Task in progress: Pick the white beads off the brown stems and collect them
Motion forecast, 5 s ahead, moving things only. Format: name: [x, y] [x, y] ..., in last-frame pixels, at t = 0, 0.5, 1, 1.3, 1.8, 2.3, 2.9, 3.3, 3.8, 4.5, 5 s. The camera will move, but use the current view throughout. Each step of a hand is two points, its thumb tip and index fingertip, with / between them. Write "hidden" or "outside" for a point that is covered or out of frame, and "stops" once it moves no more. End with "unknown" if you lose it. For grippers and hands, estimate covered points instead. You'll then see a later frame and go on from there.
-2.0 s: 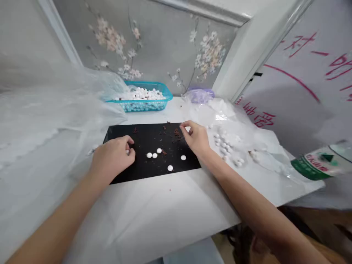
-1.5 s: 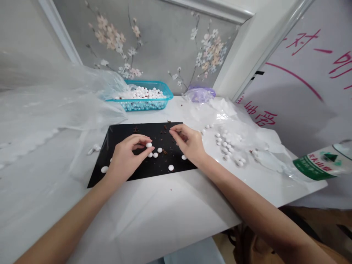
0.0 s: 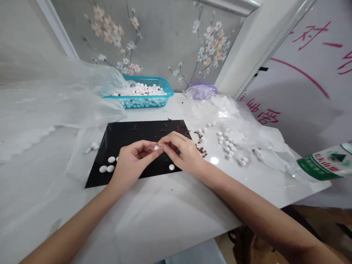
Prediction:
white bead: [156, 147] [156, 147] [155, 149] [155, 150] [155, 152] [157, 147] [157, 153] [155, 151] [148, 146] [152, 144] [152, 144]
left hand: [162, 151]/[159, 149] [162, 150]/[157, 150] [162, 151]/[158, 151] [162, 151]/[158, 151] [163, 154]/[158, 153] [161, 152]/[157, 147] [160, 154]/[154, 152] [159, 153]/[150, 154] [151, 146]/[144, 151] [140, 142]/[134, 138] [122, 163]/[118, 165]
right hand: [164, 146]/[160, 148] [169, 146]/[157, 149] [167, 147]/[162, 155] [164, 149]/[163, 155] [162, 149]/[165, 159] [169, 137]/[160, 142] [184, 132]/[184, 131] [184, 133]/[183, 135] [186, 130]/[182, 127] [181, 131]/[178, 131] [179, 129]/[174, 126]

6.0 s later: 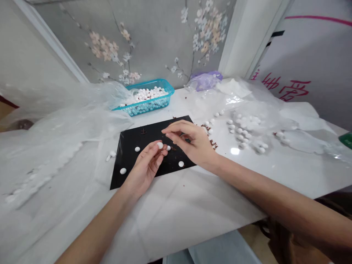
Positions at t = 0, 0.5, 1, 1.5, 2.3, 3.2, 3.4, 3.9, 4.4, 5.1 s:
white bead: [160, 145] [161, 147] [163, 149] [163, 151] [162, 150] [162, 151] [162, 153] [152, 146] [149, 145] [155, 149]
left hand: [159, 145]/[160, 143] [165, 150]/[163, 143] [167, 154]/[165, 149] [167, 154]/[163, 153] [166, 153]/[163, 150] [166, 153]/[164, 151] [166, 154]/[164, 151] [157, 147]/[155, 148] [151, 146]/[151, 146] [154, 150]/[153, 146]
right hand: [169, 135]/[162, 135] [168, 138]/[161, 137] [166, 141]/[164, 143] [166, 145]/[164, 148] [168, 145]/[166, 153] [164, 153]/[169, 157] [162, 157]/[170, 159] [194, 119]/[192, 121] [184, 125]/[181, 121] [189, 126]/[183, 126]

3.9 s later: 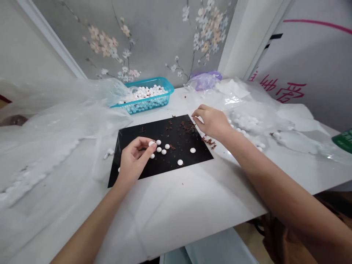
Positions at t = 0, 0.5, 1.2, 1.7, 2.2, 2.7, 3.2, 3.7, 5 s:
white bead: hidden hidden hidden [136, 147] [158, 147] [159, 146] stops
left hand: [156, 145]/[154, 146] [150, 144]/[150, 144] [153, 148]/[152, 145] [136, 149]/[137, 149] [161, 148]/[161, 146] [163, 147]/[159, 146] [161, 147]/[161, 144] [161, 147]/[161, 148] [160, 147]/[159, 150]
right hand: [194, 118]/[191, 120] [183, 124]/[180, 120] [188, 125]/[182, 126] [183, 123]/[181, 125] [172, 131]/[174, 129] [168, 141]/[163, 139] [169, 137]/[175, 134] [170, 144]/[169, 142] [166, 148]/[177, 151]

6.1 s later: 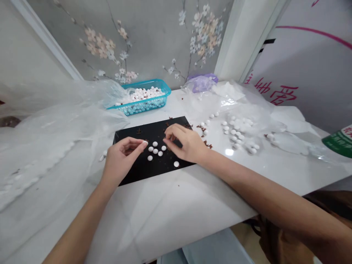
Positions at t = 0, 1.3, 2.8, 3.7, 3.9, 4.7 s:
left hand: [148, 145]/[144, 145] [129, 171]/[126, 171] [156, 149]/[156, 146] [154, 147]/[155, 144] [157, 148]/[160, 148] [154, 147]/[157, 149]
right hand: [168, 141]/[168, 142] [172, 126]/[168, 127] [167, 145]/[163, 144] [166, 141]/[163, 144] [166, 144]/[162, 146] [158, 152]/[157, 150]

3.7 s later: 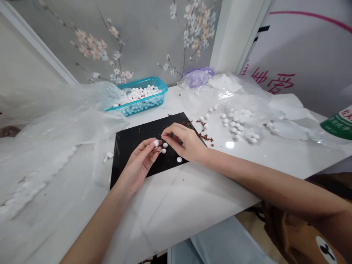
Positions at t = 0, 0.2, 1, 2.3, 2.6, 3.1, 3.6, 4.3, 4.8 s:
white bead: [156, 143] [160, 146] [158, 146] [144, 144] hidden hidden hidden hidden hidden
left hand: [155, 145]/[156, 141] [158, 145]/[162, 145] [156, 145]/[158, 146] [144, 144]/[143, 146] [141, 147]/[141, 149] [142, 150]/[144, 149] [143, 150]/[144, 150] [165, 158]/[168, 149] [167, 160]/[159, 139]
right hand: [167, 138]/[164, 140] [167, 140]/[164, 143] [160, 149]/[158, 147] [181, 117]/[182, 121] [179, 119]/[175, 120] [170, 114]/[168, 117] [179, 115]/[178, 118] [178, 133]/[178, 135] [184, 129]/[183, 132]

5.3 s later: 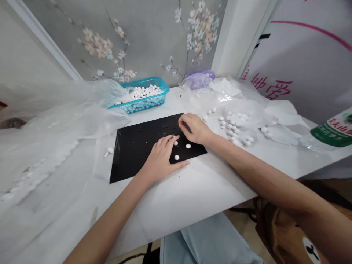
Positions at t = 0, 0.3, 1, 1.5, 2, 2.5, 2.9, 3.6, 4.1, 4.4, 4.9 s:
white bead: [188, 146] [188, 146] [188, 148] [145, 122] hidden hidden hidden hidden hidden hidden hidden
left hand: [188, 163]/[180, 138] [195, 150]/[191, 146] [194, 151]/[186, 149] [142, 109]/[149, 122] [127, 115]/[133, 120] [134, 80]/[130, 83] [161, 103]/[160, 104] [163, 104]/[164, 107] [141, 99]/[145, 99] [153, 153]/[156, 145] [165, 142]/[159, 136]
right hand: [182, 125]/[180, 128] [185, 121]/[184, 123] [186, 120]/[185, 122] [184, 120]/[183, 123] [183, 120]/[182, 124] [184, 118]/[182, 122] [184, 118]/[183, 121] [185, 118]/[184, 120] [187, 117]/[186, 119] [186, 118]/[185, 121] [176, 129]/[173, 134]

